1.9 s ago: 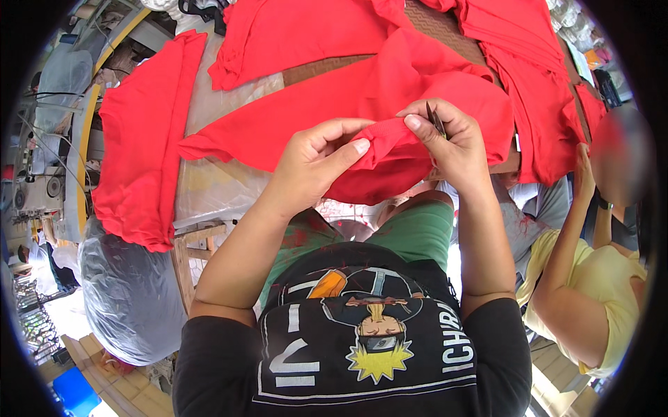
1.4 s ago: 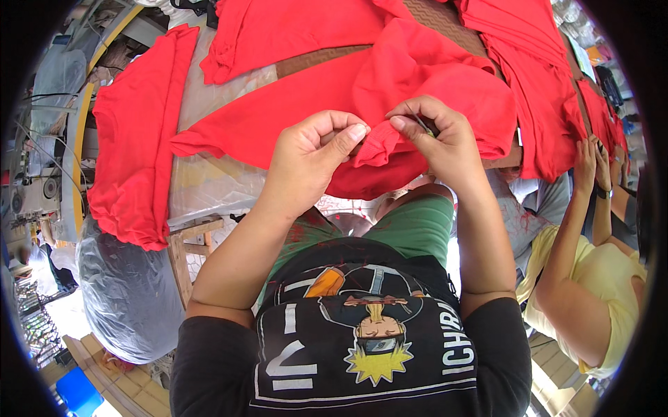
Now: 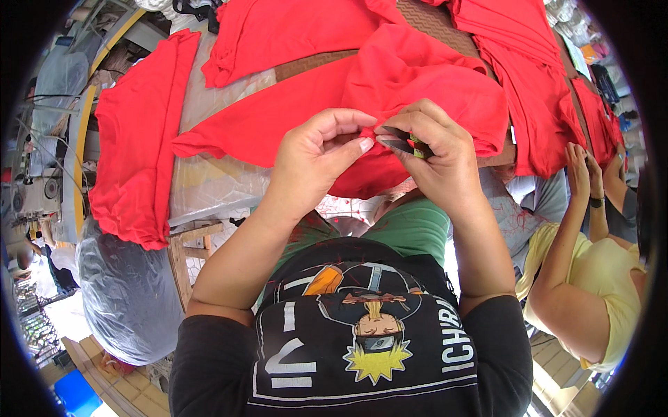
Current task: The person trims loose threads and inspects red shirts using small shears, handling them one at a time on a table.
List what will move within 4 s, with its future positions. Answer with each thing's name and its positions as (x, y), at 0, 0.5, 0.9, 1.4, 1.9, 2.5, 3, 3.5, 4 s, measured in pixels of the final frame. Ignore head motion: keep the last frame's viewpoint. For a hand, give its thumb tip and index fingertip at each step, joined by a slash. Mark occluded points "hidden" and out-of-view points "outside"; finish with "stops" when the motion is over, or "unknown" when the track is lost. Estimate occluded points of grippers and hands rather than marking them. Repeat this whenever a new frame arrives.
red sleeveless shirt: (381, 96) (382, 95) (376, 98) (376, 97) (355, 115) (355, 115) (353, 79) (354, 96) (374, 92)
small thread shears: (407, 145) (398, 146) (419, 127) (397, 141) (426, 117) (468, 121) (532, 125) (507, 109) (538, 151)
left hand: (368, 145)/(371, 119) (371, 144)/(368, 123) (365, 129)/(364, 120) (368, 131)/(371, 128) (347, 182)/(335, 176) (322, 251)/(324, 239) outside outside (221, 32)/(225, 22)
right hand: (394, 146)/(389, 124) (389, 149)/(385, 123) (406, 134)/(417, 114) (395, 147)/(401, 135) (416, 127)/(425, 103) (450, 124)/(462, 103) (513, 110)/(527, 98) (489, 105)/(503, 92) (519, 135)/(518, 130)

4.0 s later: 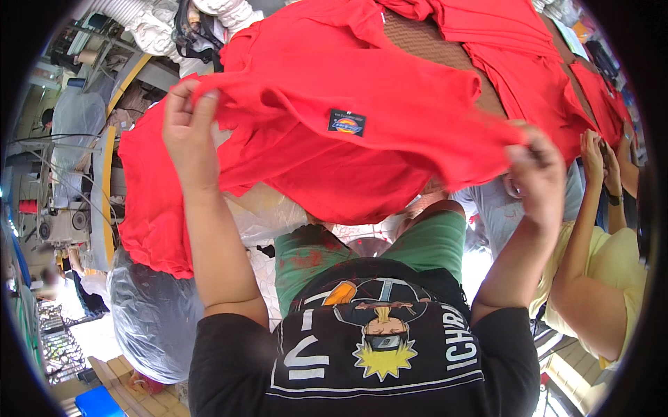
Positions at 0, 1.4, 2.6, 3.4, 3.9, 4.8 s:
red sleeveless shirt: (355, 130) (360, 136) (269, 60) (330, 115) (283, 19) (343, 122)
small thread shears: (530, 154) (392, 123) hidden (501, 97) stops
left hand: (217, 88)/(219, 77) (333, 119)/(333, 95) (45, 83)/(77, 52) (222, 122)/(232, 119) (49, 106)/(60, 86) (206, 136)/(211, 131)
right hand: (509, 142)/(508, 136) (372, 120)/(379, 95) outside (429, 85)/(434, 83) unknown

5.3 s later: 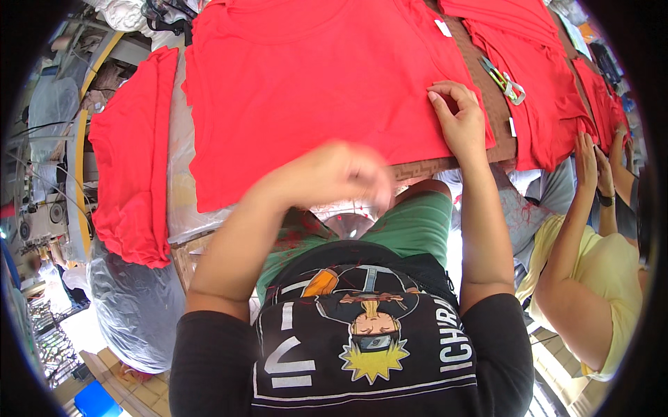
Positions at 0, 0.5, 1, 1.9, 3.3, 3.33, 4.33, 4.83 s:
red sleeveless shirt: (324, 94) (311, 93) (103, 133) (133, 161) stops
red sleeveless shirt: hidden hidden hidden (251, 20) outside hidden (319, 69) (324, 110)
small thread shears: (503, 81) (503, 81) (503, 81) (503, 81) (503, 81) (503, 81) (487, 72) (478, 97)
left hand: (382, 204)/(382, 204) (213, 164)/(188, 150) (22, 249)/(20, 207) (118, 236)/(103, 235) unknown
right hand: (432, 96)/(434, 91) (475, 113)/(492, 117) unknown

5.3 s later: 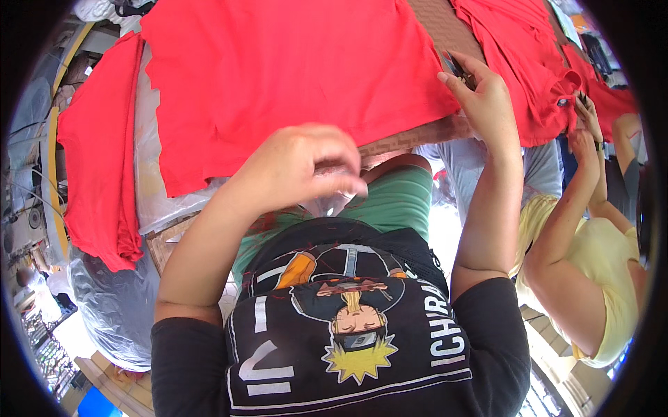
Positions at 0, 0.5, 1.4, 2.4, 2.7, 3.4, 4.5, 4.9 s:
red sleeveless shirt: (287, 83) (281, 68) (267, 85) (264, 90) (263, 92) (264, 93) (262, 84) (256, 90)
small thread shears: (458, 71) (458, 78) (422, 132) (391, 127) (395, 131) (399, 141) (394, 129) (387, 131)
left hand: (349, 191)/(348, 172) (351, 115)/(346, 107) (359, 140)/(358, 122) (339, 171)/(327, 160) (364, 155)/(354, 134) (360, 154)/(359, 127) (313, 158)/(303, 144) (357, 146)/(354, 120)
right hand: (441, 75)/(449, 57) (453, 83)/(449, 55) (418, 140)/(418, 125) (382, 132)/(378, 114) (382, 135)/(381, 117) (375, 145)/(380, 126) (381, 127)/(383, 117) (374, 133)/(377, 119)

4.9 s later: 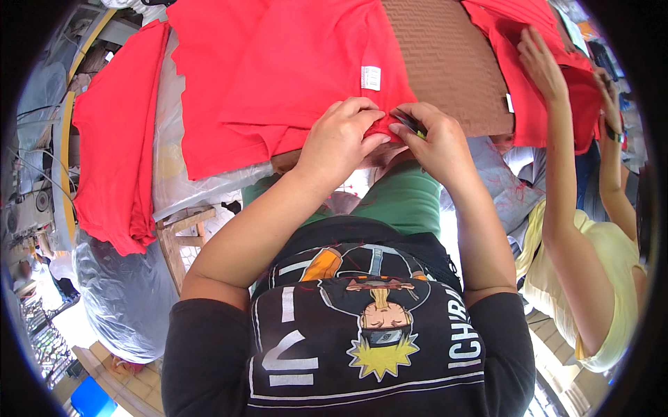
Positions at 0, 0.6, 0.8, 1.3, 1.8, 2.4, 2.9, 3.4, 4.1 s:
small thread shears: (409, 124) (398, 123) (422, 115) (406, 128) (403, 129) (418, 116) (400, 125) (385, 128) (394, 118)
left hand: (380, 139)/(377, 114) (358, 144)/(352, 135) (344, 154)/(338, 134) (375, 133)/(374, 117) (371, 117)/(365, 111) (356, 149)/(347, 133) (362, 122)/(357, 115) (361, 127)/(355, 121) (335, 150)/(328, 142)
right hand: (396, 126)/(399, 114) (384, 126)/(391, 112) (408, 123)/(413, 103) (397, 132)/(396, 123) (396, 135)/(393, 121) (410, 123)/(407, 109) (393, 132)/(390, 121) (387, 135)/(385, 122) (385, 125)/(386, 107)

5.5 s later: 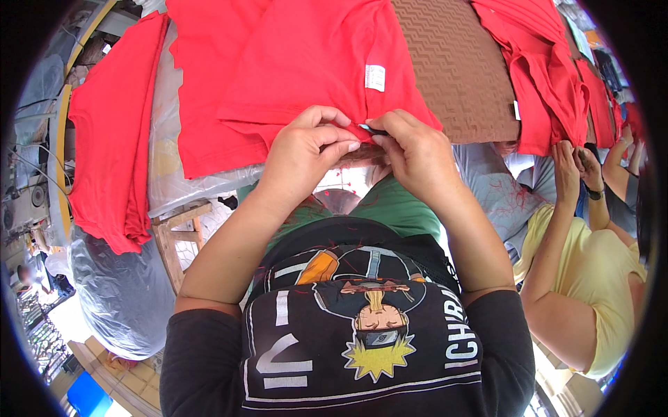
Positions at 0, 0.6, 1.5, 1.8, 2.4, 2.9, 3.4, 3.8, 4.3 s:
red sleeveless shirt: (292, 78) (298, 73) (294, 73) (294, 73) (294, 61) (292, 62) (287, 69) stops
small thread shears: (376, 131) (404, 129) (387, 128) (407, 134) (438, 135) (431, 115) (400, 112) (400, 117) (395, 121)
left hand: (354, 153)/(351, 146) (374, 133)/(370, 114) (373, 122)/(366, 116) (363, 163)/(362, 152) (318, 119)/(325, 101) (369, 120)/(373, 99) (364, 115)/(365, 100) (362, 101)/(358, 96) (363, 99)/(358, 96)
right hand: (382, 138)/(380, 124) (397, 134)/(396, 123) (391, 134)/(389, 121) (409, 145)/(407, 125) (427, 141)/(421, 124) (417, 115)/(425, 107) (392, 116)/(393, 102) (393, 123)/(393, 107) (391, 127)/(389, 112)

